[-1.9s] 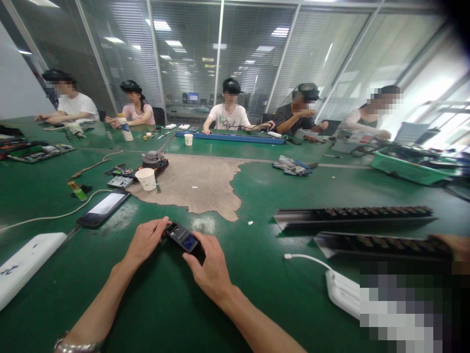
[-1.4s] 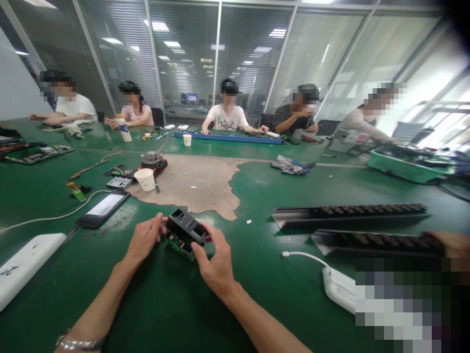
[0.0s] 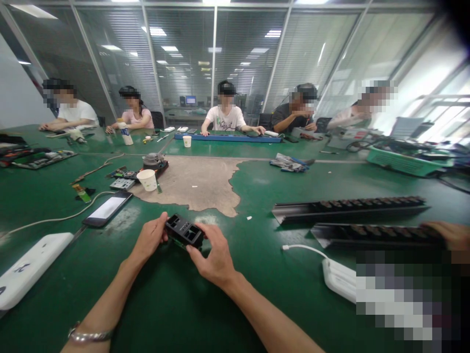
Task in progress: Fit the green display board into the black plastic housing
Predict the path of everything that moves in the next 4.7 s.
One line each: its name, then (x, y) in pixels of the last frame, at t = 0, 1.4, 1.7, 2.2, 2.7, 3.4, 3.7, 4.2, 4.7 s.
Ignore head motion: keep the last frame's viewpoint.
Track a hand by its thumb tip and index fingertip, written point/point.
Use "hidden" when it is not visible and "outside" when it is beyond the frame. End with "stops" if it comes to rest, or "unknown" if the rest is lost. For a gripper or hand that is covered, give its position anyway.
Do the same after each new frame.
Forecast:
black plastic housing: (184, 231) (186, 238) (186, 228) (202, 226) (198, 222) (185, 233) (184, 233) (186, 238) (184, 240)
left hand: (167, 215)/(172, 231) (172, 219)/(176, 223) (162, 213)/(169, 218) (166, 214)/(172, 220) (166, 215)/(172, 222) (166, 216)/(173, 219) (168, 217)/(174, 220) (174, 224)/(178, 224) (166, 215)/(170, 220)
right hand: (193, 248)/(195, 225) (191, 252)/(193, 235) (195, 244)/(198, 225) (208, 235)/(211, 218) (202, 233)/(205, 218) (192, 250)/(195, 228) (192, 250)/(194, 227) (190, 255)/(193, 230) (185, 259)/(190, 236)

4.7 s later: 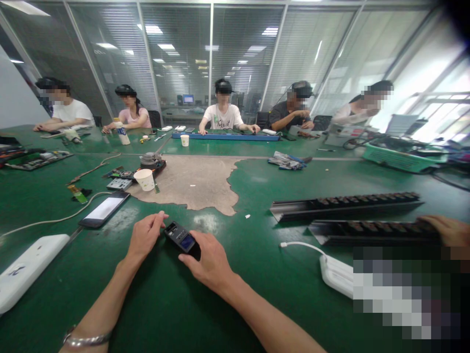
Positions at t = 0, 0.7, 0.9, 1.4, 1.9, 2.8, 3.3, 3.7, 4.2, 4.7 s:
black plastic housing: (181, 239) (185, 237) (187, 226) (202, 226) (200, 220) (184, 231) (183, 238) (184, 240) (184, 251) (189, 239)
green display circuit board: (183, 240) (185, 241) (179, 245) (183, 241) (183, 241) (182, 241) (181, 241) (180, 242) (178, 259) (176, 261)
left hand: (163, 214)/(168, 219) (170, 217)/(176, 225) (168, 217)/(175, 226) (169, 218)/(176, 222) (168, 217)/(175, 222) (170, 219)/(172, 228) (172, 222)/(176, 221) (173, 224)/(178, 221) (177, 227)/(184, 226) (176, 225)/(181, 228)
right hand: (182, 258)/(188, 235) (181, 253)/(190, 238) (189, 242)/(195, 226) (206, 236)/(211, 218) (202, 230)/(205, 218) (184, 248)/(189, 226) (179, 254)/(188, 232) (181, 257)/(189, 230) (175, 269)/(190, 254) (187, 258)/(198, 244)

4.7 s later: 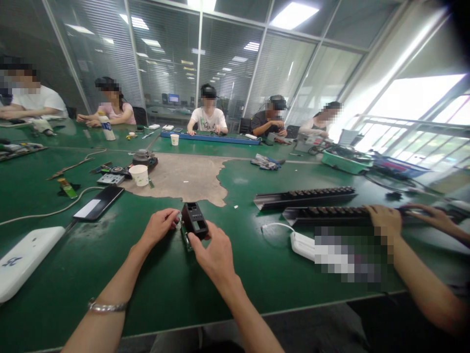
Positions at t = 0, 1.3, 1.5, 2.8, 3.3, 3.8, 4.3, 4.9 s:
black plastic housing: (195, 221) (203, 221) (196, 223) (186, 225) (187, 223) (190, 221) (204, 218) (193, 217)
green display circuit board: (186, 237) (188, 234) (188, 239) (186, 230) (187, 228) (188, 229) (188, 232) (185, 240)
right hand: (195, 235)/(202, 225) (206, 235)/(213, 216) (197, 235)/(206, 218) (180, 239)/(193, 230) (174, 239)/(195, 206) (186, 230)/(198, 202) (206, 221)/(217, 199) (192, 222)/(201, 201)

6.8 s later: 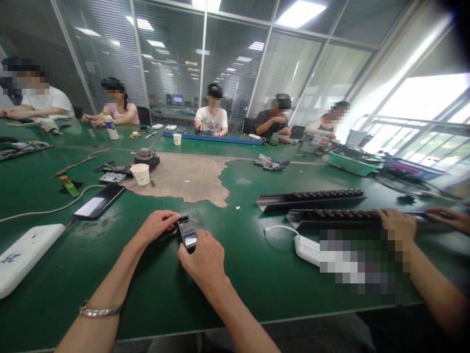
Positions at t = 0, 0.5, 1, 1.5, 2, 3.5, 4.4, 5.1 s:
black plastic housing: (187, 233) (206, 219) (213, 227) (200, 224) (186, 232) (216, 229) (186, 237) (184, 234)
right hand: (188, 244)/(195, 240) (206, 227)/(211, 222) (213, 235)/(221, 229) (200, 236)/(204, 232) (186, 244)/(193, 239) (218, 238)/(222, 231) (188, 248)/(194, 240) (181, 242)/(191, 239)

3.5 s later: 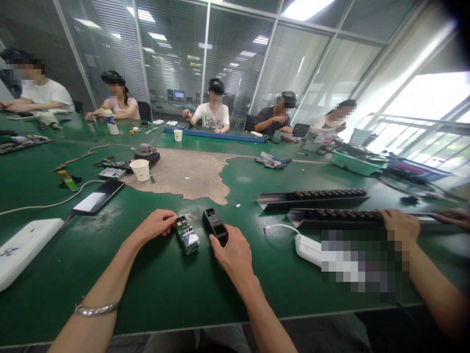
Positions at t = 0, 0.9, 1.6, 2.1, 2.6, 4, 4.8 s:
black plastic housing: (215, 227) (185, 235) (183, 232) (214, 225) (215, 232) (186, 226) (205, 227)
left hand: (179, 218)/(179, 224) (175, 212)/(178, 217) (174, 218)/(177, 221) (173, 225)/(182, 219) (174, 226)/(178, 226) (175, 215)/(174, 224) (173, 224)/(172, 228)
right hand: (217, 236)/(222, 229) (186, 246)/(193, 238) (179, 240)/(190, 237) (215, 234)/(220, 229) (214, 240)/(219, 234) (186, 239)/(193, 232) (205, 237)/(211, 234)

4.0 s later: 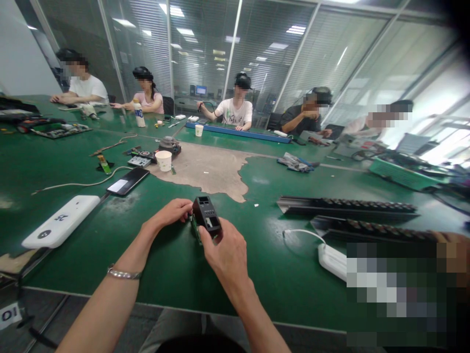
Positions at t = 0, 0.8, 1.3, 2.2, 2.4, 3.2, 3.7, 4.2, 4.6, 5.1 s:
black plastic housing: (207, 217) (224, 221) (202, 222) (233, 224) (235, 226) (205, 219) (203, 227) (206, 221) (239, 218) (232, 222)
left hand: (195, 205)/(193, 214) (193, 214)/(191, 217) (194, 203)/(197, 209) (194, 202)/(195, 212) (193, 204)/(193, 214) (193, 194)/(196, 212) (197, 203)/(199, 211) (195, 198)/(195, 213) (199, 204)/(199, 213) (197, 204)/(198, 213)
right hand: (206, 229)/(214, 223) (225, 230)/(230, 228) (201, 231)/(210, 229) (234, 232)/(239, 227) (236, 236)/(242, 230) (203, 231)/(211, 229) (203, 239)/(211, 236) (206, 233)/(213, 229) (241, 228)/(245, 225) (235, 232)/(238, 230)

